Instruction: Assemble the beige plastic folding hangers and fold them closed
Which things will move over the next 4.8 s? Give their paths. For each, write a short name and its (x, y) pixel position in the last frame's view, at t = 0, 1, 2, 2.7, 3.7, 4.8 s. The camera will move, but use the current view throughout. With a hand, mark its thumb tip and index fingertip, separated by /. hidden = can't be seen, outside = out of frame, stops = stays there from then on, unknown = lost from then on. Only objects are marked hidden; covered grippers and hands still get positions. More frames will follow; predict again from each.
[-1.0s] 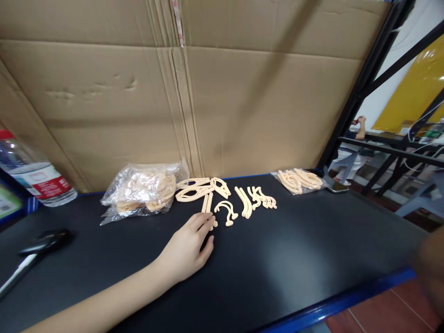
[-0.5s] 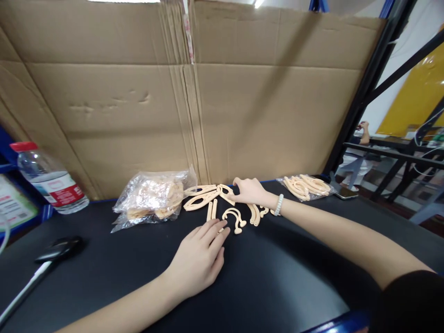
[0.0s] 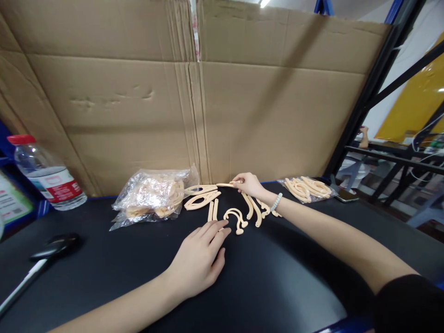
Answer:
beige folding hanger: (228, 185) (243, 230) (234, 229) (215, 276) (215, 290) (210, 253)
beige hanger extension piece: hidden hidden (265, 195) (267, 244) (268, 297) (269, 199)
left hand: (220, 248)/(231, 234) (233, 239)/(232, 225) (225, 237)/(229, 238) (237, 248)/(240, 247) (236, 257)/(230, 275) (226, 225)/(231, 237)
right hand: (231, 183)/(233, 185) (256, 219)/(252, 210) (255, 210)/(262, 209) (248, 243)/(240, 247) (256, 276)/(244, 278) (273, 202)/(266, 198)

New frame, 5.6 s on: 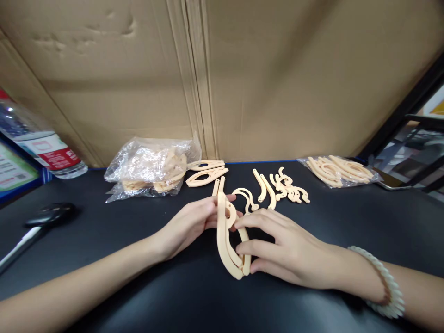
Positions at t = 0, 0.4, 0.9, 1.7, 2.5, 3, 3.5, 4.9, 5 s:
beige folding hanger: (230, 237) (231, 233) (228, 227) (229, 224) (222, 219) stops
curved beige hanger arm: (245, 245) (247, 240) (258, 211) (272, 215) (285, 196) (275, 181) (264, 191) (266, 186) (266, 184)
pair of curved beige hanger arms: (266, 188) (266, 188) (266, 188) (266, 188) (266, 188) (266, 188) (258, 185) stops
left hand: (222, 208)/(239, 202) (234, 223)/(241, 232) (233, 219)/(234, 225) (236, 221)/(233, 230) (228, 205)/(228, 216) (227, 206)/(228, 217) (227, 207)/(229, 217) (228, 207)/(226, 220) (229, 208)/(226, 221)
right hand: (251, 266)/(240, 254) (250, 255)/(245, 250) (257, 239)/(251, 243) (254, 238)/(258, 247) (271, 214)/(264, 225) (275, 191)/(264, 192) (271, 202)/(263, 210) (270, 208)/(263, 206) (269, 204)/(264, 204)

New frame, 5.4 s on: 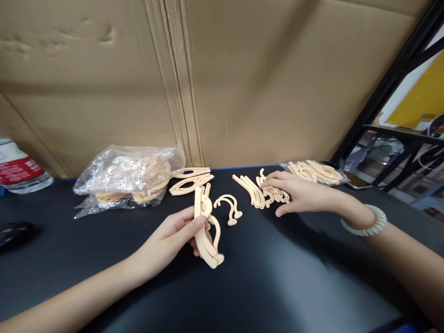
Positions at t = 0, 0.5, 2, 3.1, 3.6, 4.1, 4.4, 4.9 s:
bunch of beige hanger extension pieces: (273, 191) (272, 183) (270, 177) (267, 175) (266, 175) (269, 174) (271, 174) (266, 175)
right hand: (272, 211)/(259, 189) (267, 191)/(263, 182) (270, 185)/(264, 180) (275, 179)/(271, 176) (268, 181)/(263, 174) (268, 179)/(263, 178) (269, 179)/(265, 178) (255, 200)/(241, 189)

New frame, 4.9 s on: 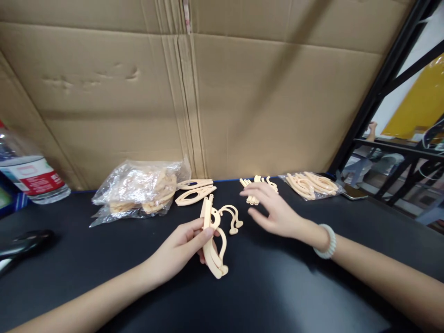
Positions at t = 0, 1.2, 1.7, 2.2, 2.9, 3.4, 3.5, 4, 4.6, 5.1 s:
beige folding hanger: (213, 240) (200, 244) (208, 247) (219, 252) (191, 296) (180, 283) (178, 285) (196, 270) (209, 257) (208, 246)
beige hanger extension piece: hidden (245, 240) (254, 255) (251, 265) (238, 245) (275, 170) (272, 179) (268, 184) stops
beige hanger hook: hidden (216, 289) (207, 278) (202, 295) (193, 324) (190, 283) (188, 284) (216, 275) (228, 246) (245, 234)
left hand: (220, 228)/(221, 237) (214, 229)/(215, 238) (211, 244)/(222, 238) (218, 252)/(223, 249) (220, 252)/(217, 268) (218, 232)/(218, 251) (218, 232)/(218, 250) (214, 223)/(209, 233) (213, 223)/(203, 229) (211, 237)/(218, 220)
right hand: (254, 209)/(242, 198) (238, 227)/(229, 220) (231, 232)/(234, 243) (230, 254)/(234, 268) (237, 251)/(238, 260) (282, 175)/(272, 174) (282, 183)/(267, 183) (274, 191)/(261, 189) (239, 277)/(228, 261) (237, 259)/(242, 259)

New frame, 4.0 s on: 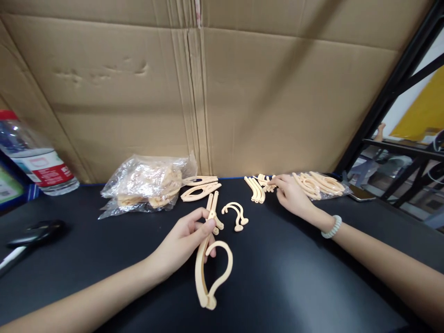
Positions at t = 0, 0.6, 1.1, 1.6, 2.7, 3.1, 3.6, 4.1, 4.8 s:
beige folding hanger: (203, 264) (215, 254) (213, 243) (204, 239) (185, 217) (178, 225) (177, 226) (182, 222) (182, 222)
beige hanger hook: (223, 270) (234, 241) (251, 231) (250, 239) (246, 201) (241, 210) (238, 213) (234, 211) (232, 182)
pair of beige hanger hooks: (237, 213) (237, 213) (237, 213) (237, 213) (237, 213) (237, 213) (232, 211) (228, 209) (229, 182)
left hand: (222, 219)/(215, 229) (221, 219)/(210, 224) (218, 233)/(225, 216) (225, 257)/(229, 264) (202, 237)/(218, 242) (209, 232)/(218, 233) (209, 233)/(215, 236) (205, 238)/(214, 240) (198, 240)/(211, 241)
right hand: (280, 189)/(267, 187) (246, 273)/(234, 256) (244, 255)/(248, 255) (239, 265)/(249, 263) (246, 219)/(240, 215) (243, 228)/(234, 217) (242, 230)/(235, 227) (235, 228)/(228, 224) (229, 193)/(224, 187)

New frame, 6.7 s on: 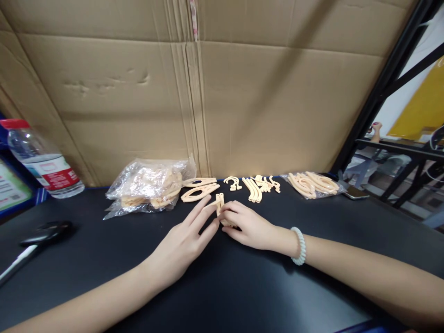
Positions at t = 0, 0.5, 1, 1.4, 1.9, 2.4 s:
beige folding hanger: (218, 211) (207, 213) (211, 210) (212, 209) (207, 210) (207, 210)
left hand: (204, 231)/(222, 223) (208, 235)/(208, 229) (208, 236)/(217, 228) (213, 244)/(226, 233) (220, 264)/(233, 230) (220, 262)/(232, 229)
right hand: (224, 228)/(219, 227) (224, 229)/(219, 226) (223, 230)/(217, 232) (222, 206)/(217, 208) (203, 194)/(200, 189) (203, 199)/(207, 191)

